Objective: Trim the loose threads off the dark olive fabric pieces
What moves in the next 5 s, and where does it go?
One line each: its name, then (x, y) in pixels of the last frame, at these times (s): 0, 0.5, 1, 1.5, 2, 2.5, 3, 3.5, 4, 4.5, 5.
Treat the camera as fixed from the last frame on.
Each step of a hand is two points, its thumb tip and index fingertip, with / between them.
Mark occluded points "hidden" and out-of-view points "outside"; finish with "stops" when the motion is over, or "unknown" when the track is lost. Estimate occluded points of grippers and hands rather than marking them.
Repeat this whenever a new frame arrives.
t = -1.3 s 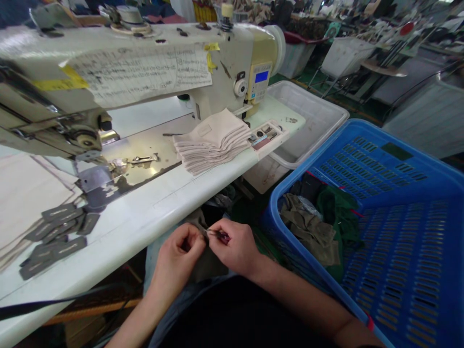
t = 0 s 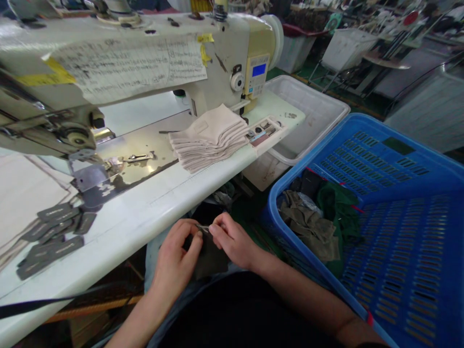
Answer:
small dark thread snips: (207, 228) (207, 227) (207, 225) (219, 221) (220, 220) (208, 225) (207, 227) (224, 223) (224, 218) (208, 223) (208, 224)
right hand: (210, 228)/(214, 232) (208, 224)/(216, 228) (210, 224)/(216, 226) (208, 228)/(208, 232) (208, 225)/(211, 225) (211, 224)/(212, 226) (207, 228)/(215, 227) (212, 222)/(211, 226) (212, 221)/(213, 226) (210, 225)/(212, 223) (211, 223)/(214, 227)

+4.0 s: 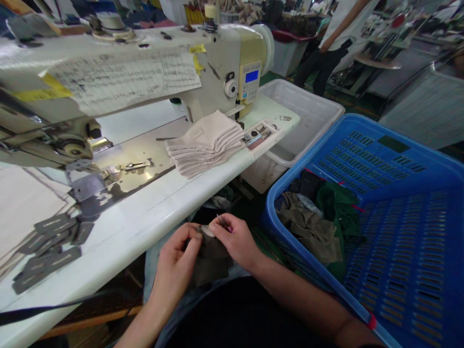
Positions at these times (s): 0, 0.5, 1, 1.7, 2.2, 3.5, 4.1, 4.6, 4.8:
small dark thread snips: (223, 223) (206, 229) (206, 230) (207, 232) (209, 231) (228, 223) (209, 234) stops
left hand: (201, 233)/(198, 248) (203, 235)/(202, 248) (203, 235)/(201, 249) (204, 235)/(203, 249) (209, 238)/(209, 246) (210, 234)/(210, 235) (204, 235)/(204, 235) (206, 238)/(207, 239) (207, 238)/(207, 239)

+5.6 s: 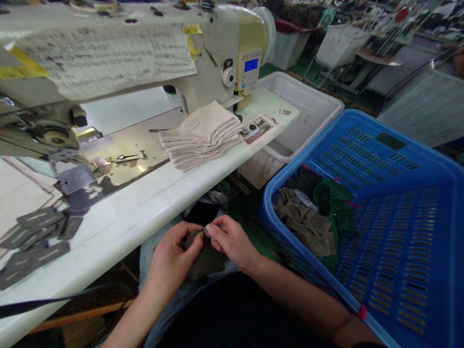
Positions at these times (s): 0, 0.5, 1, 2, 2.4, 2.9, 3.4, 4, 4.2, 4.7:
small dark thread snips: (205, 230) (219, 217) (221, 218) (205, 226) (206, 228) (217, 231) (222, 225) (204, 228) stops
small olive label with pale backing: (206, 232) (209, 225) (207, 225) (204, 226) (207, 229) (206, 227) (205, 227) (202, 226) (203, 226) (206, 221)
left hand: (202, 233)/(203, 235) (202, 238)/(203, 241) (203, 230)/(202, 230) (201, 230)/(201, 228) (204, 233)/(206, 232) (199, 234)/(199, 235) (202, 228)/(200, 225) (197, 232)/(198, 227) stops
right hand: (206, 224)/(212, 229) (210, 223)/(215, 231) (206, 222)/(211, 231) (205, 225)/(205, 225) (203, 228)/(209, 228) (207, 229)/(209, 234) (209, 222)/(210, 231) (205, 224)/(204, 225) (206, 225)/(205, 227) (207, 226)/(207, 228)

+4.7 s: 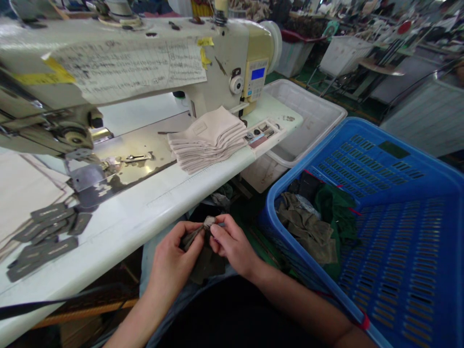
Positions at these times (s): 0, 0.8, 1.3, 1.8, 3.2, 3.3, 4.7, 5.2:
dark olive fabric piece: (206, 259) (206, 260) (207, 258) (209, 255) (204, 258) (204, 259) (199, 251) (253, 238)
small dark thread snips: (209, 229) (208, 230) (226, 223) (232, 220) (207, 228) (208, 228) (241, 201) (243, 208)
small olive label with pale backing: (210, 221) (210, 224) (208, 228) (215, 227) (206, 227) (207, 227) (228, 203) (229, 210)
left hand: (203, 231)/(203, 230) (202, 233)/(204, 229) (203, 235)/(203, 234) (205, 233)/(202, 240) (205, 230)/(204, 232) (205, 232)/(205, 234) (198, 226)/(192, 230) unknown
right hand: (210, 226)/(211, 229) (208, 227)/(211, 228) (211, 224)/(215, 218) (219, 220)/(222, 229) (210, 224)/(208, 227) (209, 226)/(211, 228) (230, 203)/(232, 212) unknown

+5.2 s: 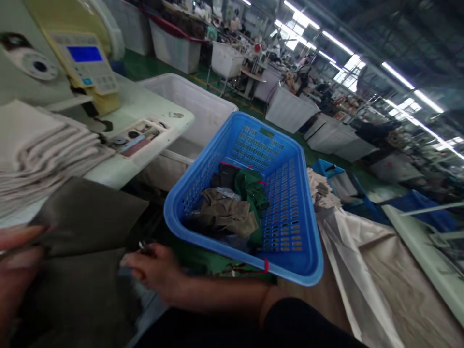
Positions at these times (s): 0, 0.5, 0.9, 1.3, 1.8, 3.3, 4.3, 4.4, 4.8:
dark olive fabric piece: (171, 268) (224, 221) stops
small dark thread snips: (112, 253) (118, 260) (123, 265) (92, 292) (114, 266) (91, 282) (92, 283) (93, 282) (101, 282)
small olive label with pale backing: (82, 271) (89, 279) (94, 285) (59, 309) (79, 301) (56, 298) (58, 299) (58, 301) (62, 303)

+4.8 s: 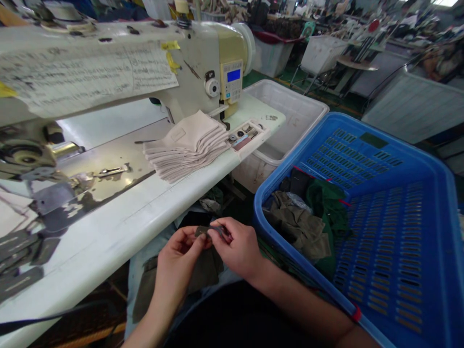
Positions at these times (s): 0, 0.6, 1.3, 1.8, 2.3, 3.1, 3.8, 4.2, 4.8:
small dark thread snips: (219, 230) (235, 226) (224, 226) (227, 214) (232, 221) (230, 226) (225, 226) (217, 232) (234, 225)
small olive label with pale backing: (203, 232) (210, 235) (206, 229) (208, 233) (208, 230) (206, 229) (210, 230) (212, 233) (214, 229)
left hand: (210, 235)/(204, 233) (213, 234)/(209, 234) (208, 227)/(203, 226) (213, 231)/(209, 230) (213, 227)/(205, 229) (208, 227)/(201, 228) (213, 228)/(205, 231) (216, 231)/(210, 234) (217, 229)/(213, 228)
right hand: (212, 231)/(211, 227) (225, 228)/(224, 227) (225, 229)/(222, 228) (224, 217)/(224, 226) (222, 220)/(222, 227) (217, 226)/(219, 235) (221, 223)/(220, 230) (216, 230)/(213, 232) (221, 225)/(223, 233)

